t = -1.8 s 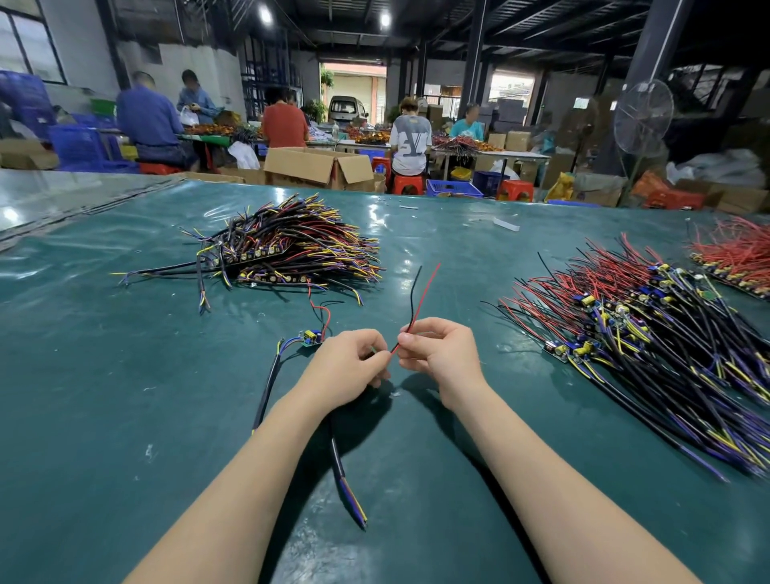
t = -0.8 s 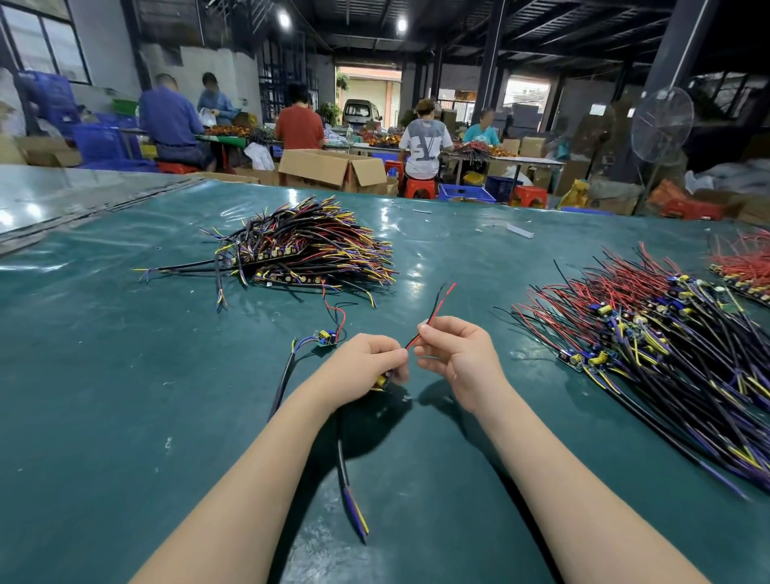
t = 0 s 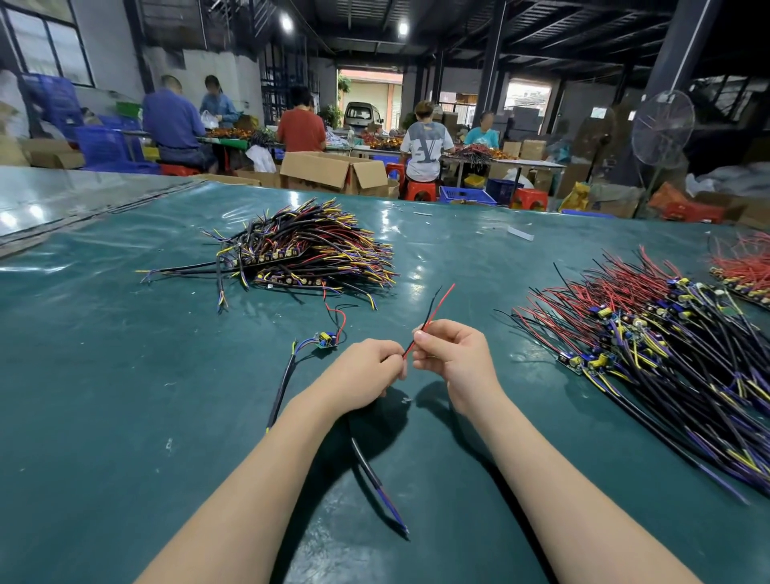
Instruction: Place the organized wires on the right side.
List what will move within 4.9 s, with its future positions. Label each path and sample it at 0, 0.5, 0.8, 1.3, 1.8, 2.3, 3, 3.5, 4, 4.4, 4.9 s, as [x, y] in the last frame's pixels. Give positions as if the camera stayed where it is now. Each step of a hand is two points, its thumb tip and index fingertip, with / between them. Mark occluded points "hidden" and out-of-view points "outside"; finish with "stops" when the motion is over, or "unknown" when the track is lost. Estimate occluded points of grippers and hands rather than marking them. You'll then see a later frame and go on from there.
wire harness with small circuit board: [380, 379] [387, 381] [388, 385] [389, 386] [400, 375] [395, 363] [395, 366] [401, 369] [404, 374] [397, 381] [387, 387]
left hand: [393, 359]/[402, 377] [410, 357]/[415, 379] [416, 369]/[412, 389] [413, 373]/[416, 392] [397, 378]/[418, 367] [400, 358]/[397, 337] [398, 367]/[387, 348] [404, 368]/[393, 350] [409, 375]/[415, 366] [399, 374]/[410, 367] [407, 367]/[411, 378]
right hand: [411, 336]/[413, 335] [420, 333]/[426, 327] [443, 324]/[454, 321] [475, 312]/[470, 317] [499, 307]/[492, 318] [415, 343]/[410, 342] [402, 357]/[400, 355] [411, 342]/[416, 344] [417, 344]/[423, 335] [421, 338]/[426, 331] [421, 335]/[427, 325]

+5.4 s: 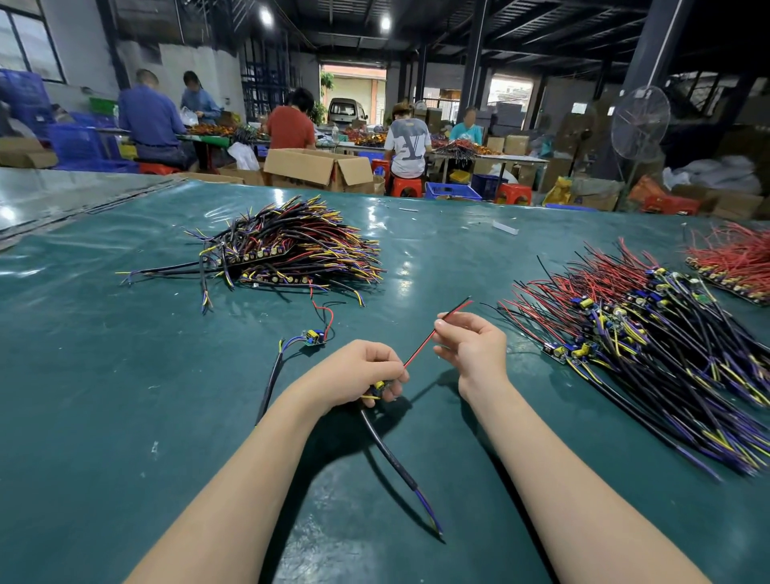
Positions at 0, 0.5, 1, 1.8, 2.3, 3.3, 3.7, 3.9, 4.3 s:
wire harness with small circuit board: [378, 388] [380, 393] [383, 393] [374, 373] [384, 364] [392, 370] [384, 383] [377, 373] [373, 373]
left hand: [403, 370]/[405, 379] [403, 377]/[405, 387] [405, 376]/[411, 389] [394, 354]/[391, 352] [389, 364]/[387, 341] [409, 378]/[401, 367] [401, 373]/[394, 371] [390, 359]/[391, 362] [383, 360]/[380, 359]
right hand: [432, 323]/[438, 317] [464, 308]/[466, 308] [478, 306]/[480, 314] [391, 347]/[396, 351] [389, 356]/[396, 360] [431, 324]/[437, 319] [439, 314]/[439, 322] [403, 351]/[402, 347] [387, 350]/[385, 355]

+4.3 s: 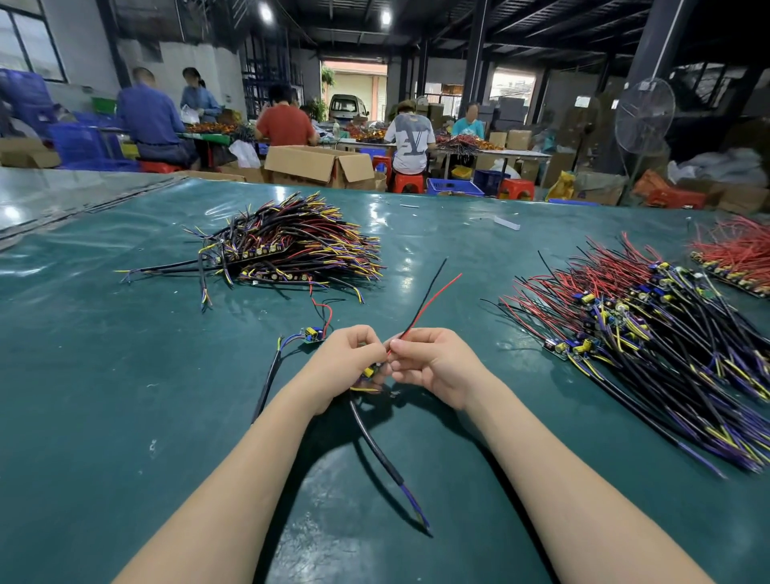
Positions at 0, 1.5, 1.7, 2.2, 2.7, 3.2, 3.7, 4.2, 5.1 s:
wire harness with small circuit board: [372, 370] [374, 385] [375, 386] [377, 388] [375, 383] [375, 371] [377, 376] [380, 379] [380, 389]
left hand: [381, 357]/[379, 356] [396, 368]/[402, 373] [397, 370]/[404, 375] [402, 370]/[406, 377] [400, 364]/[400, 371] [397, 350]/[400, 359] [397, 357]/[401, 364] [401, 362]/[401, 368] [407, 375]/[405, 383]
right hand: [386, 347]/[383, 351] [457, 308]/[464, 306] [462, 304]/[469, 303] [465, 307]/[474, 306] [439, 313]/[439, 313] [398, 338]/[401, 333] [405, 331]/[413, 328] [418, 317]/[428, 314] [472, 292]/[478, 294]

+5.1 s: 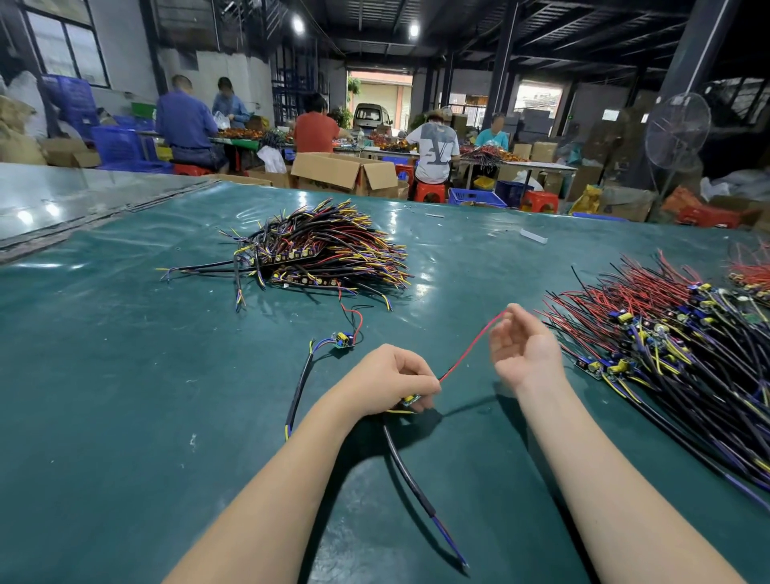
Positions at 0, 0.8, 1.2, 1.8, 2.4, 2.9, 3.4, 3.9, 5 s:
wire harness with small circuit board: [409, 399] [405, 383] [406, 383] [408, 387] [408, 390] [407, 392] [406, 392] [405, 392] [393, 346]
left hand: [436, 387]/[436, 394] [434, 366]/[433, 379] [431, 368]/[431, 379] [429, 371]/[433, 380] [431, 373]/[430, 382] [431, 380]/[430, 390] [435, 377]/[432, 385] [430, 378]/[430, 387] [397, 323]/[401, 328]
right hand: [505, 306]/[511, 308] [429, 351]/[426, 351] [438, 338]/[436, 349] [436, 345]/[439, 346] [461, 328]/[471, 327] [494, 313]/[493, 318] [508, 304]/[494, 316] [455, 333]/[459, 332] [399, 377]/[410, 389]

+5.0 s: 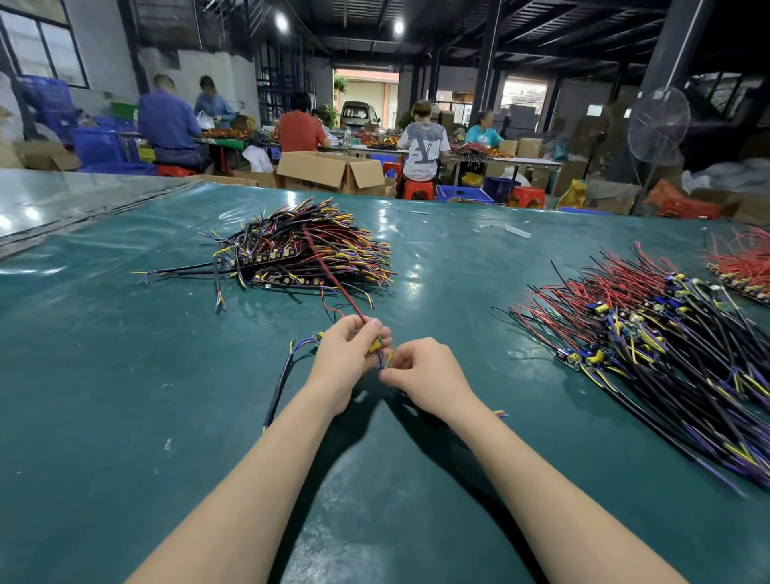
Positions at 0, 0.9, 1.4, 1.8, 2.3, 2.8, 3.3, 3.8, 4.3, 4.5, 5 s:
wire harness with small circuit board: [374, 343] [372, 332] [371, 333] [368, 335] [375, 341] [384, 347] [378, 332] [381, 339] [365, 326] [364, 327] [374, 325]
left hand: [378, 320]/[382, 325] [389, 338]/[390, 330] [386, 336]/[386, 330] [387, 341]/[385, 334] [391, 344]/[391, 340] [398, 351]/[396, 337] [391, 329]/[381, 307] [389, 329]/[371, 309] [372, 314]/[356, 307] [367, 314]/[352, 310] [376, 310]/[370, 310]
right hand: [381, 374]/[392, 385] [400, 365]/[404, 372] [400, 359]/[403, 356] [403, 360]/[396, 356] [392, 361]/[395, 364] [395, 377]/[407, 379] [391, 373]/[403, 373] [404, 376]/[413, 382] [401, 363]/[401, 361] [389, 362]/[394, 361] [387, 369]/[387, 365]

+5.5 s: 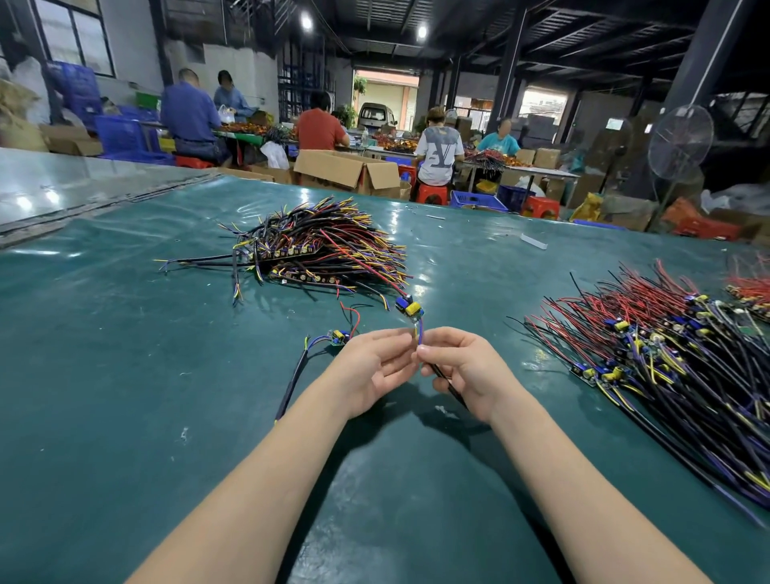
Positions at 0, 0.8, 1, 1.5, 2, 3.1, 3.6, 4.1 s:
wire harness with small circuit board: [409, 307] [396, 351] [393, 348] [401, 354] [391, 349] [396, 311] [389, 303] [378, 304]
left hand: [408, 337]/[418, 334] [400, 338]/[388, 346] [396, 336]/[394, 320] [412, 344]/[417, 342] [402, 360]/[403, 346] [408, 329]/[419, 338] [396, 320]/[408, 324] [393, 319]/[397, 322]
right hand: [411, 355]/[412, 343] [410, 377]/[417, 382] [405, 372]/[412, 379] [416, 359]/[431, 369] [417, 363]/[420, 374] [399, 346]/[399, 352] [401, 346]/[396, 348] [402, 352]/[389, 358]

